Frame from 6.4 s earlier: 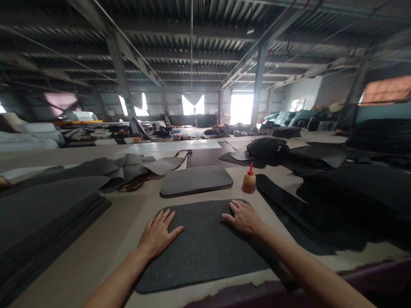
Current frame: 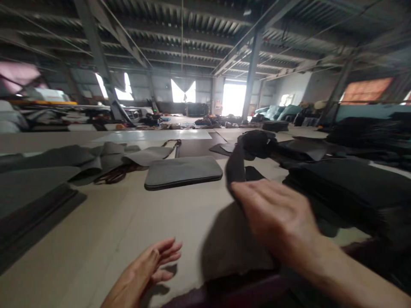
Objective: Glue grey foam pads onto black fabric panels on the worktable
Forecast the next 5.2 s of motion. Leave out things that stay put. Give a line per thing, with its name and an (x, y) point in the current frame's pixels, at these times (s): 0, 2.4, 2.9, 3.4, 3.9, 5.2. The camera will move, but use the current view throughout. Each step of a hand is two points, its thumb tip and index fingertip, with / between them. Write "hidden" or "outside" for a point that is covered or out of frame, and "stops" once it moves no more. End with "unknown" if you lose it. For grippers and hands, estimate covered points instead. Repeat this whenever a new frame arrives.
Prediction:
black fabric panel: (236, 171) (191, 230) (204, 230) (205, 230) (205, 229) (194, 228)
glue bottle with red nozzle: hidden hidden (184, 226) (171, 244) (162, 251) (155, 199)
left hand: (149, 250)/(167, 245) (215, 264)/(211, 239) (222, 266)/(213, 242) (221, 262)/(214, 242) (221, 261)/(214, 240) (221, 269)/(212, 242)

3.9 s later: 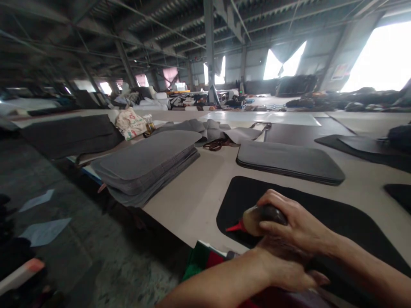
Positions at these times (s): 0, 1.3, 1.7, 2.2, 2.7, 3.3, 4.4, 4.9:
black fabric panel: (308, 231) (294, 221) (293, 221) (293, 222) (291, 219) (299, 229) (292, 225) (288, 222)
glue bottle with red nozzle: (260, 220) (253, 173) (253, 177) (249, 180) (254, 170) (316, 183) outside outside
left hand: (334, 280)/(317, 249) (339, 291)/(318, 250) (340, 290)/(318, 250) (339, 291)/(318, 251) (335, 289)/(318, 251) (326, 276)/(315, 247) (287, 242)/(269, 206) (287, 241)/(269, 206)
right hand: (261, 221)/(261, 213) (253, 174)/(255, 170) (253, 178)/(254, 172) (250, 180)/(250, 175) (255, 169)/(256, 165) (319, 181)/(318, 175) outside outside

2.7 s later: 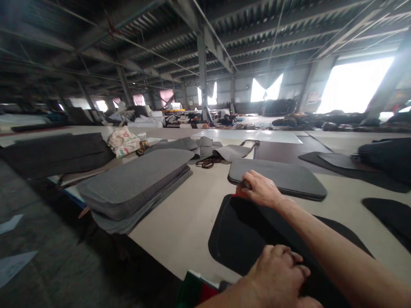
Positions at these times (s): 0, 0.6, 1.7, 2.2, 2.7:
black fabric panel: (283, 240) (291, 250) (285, 246) (281, 243) (279, 243)
glue bottle with red nozzle: (244, 189) (301, 200) outside outside outside
left hand: outside/(311, 274) (321, 304)/(308, 270) (281, 266)/(262, 226) (280, 265)/(262, 226) (267, 240)/(262, 222)
right hand: (246, 188)/(246, 184) (304, 199)/(302, 193) outside outside outside

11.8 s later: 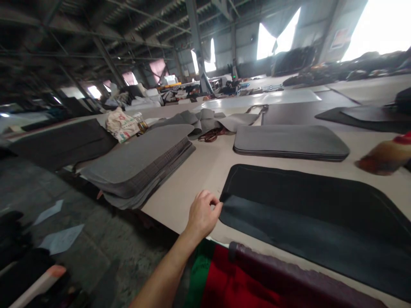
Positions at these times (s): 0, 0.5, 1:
left hand: (218, 204)/(217, 207) (217, 204)/(222, 199) (285, 247)/(280, 218)

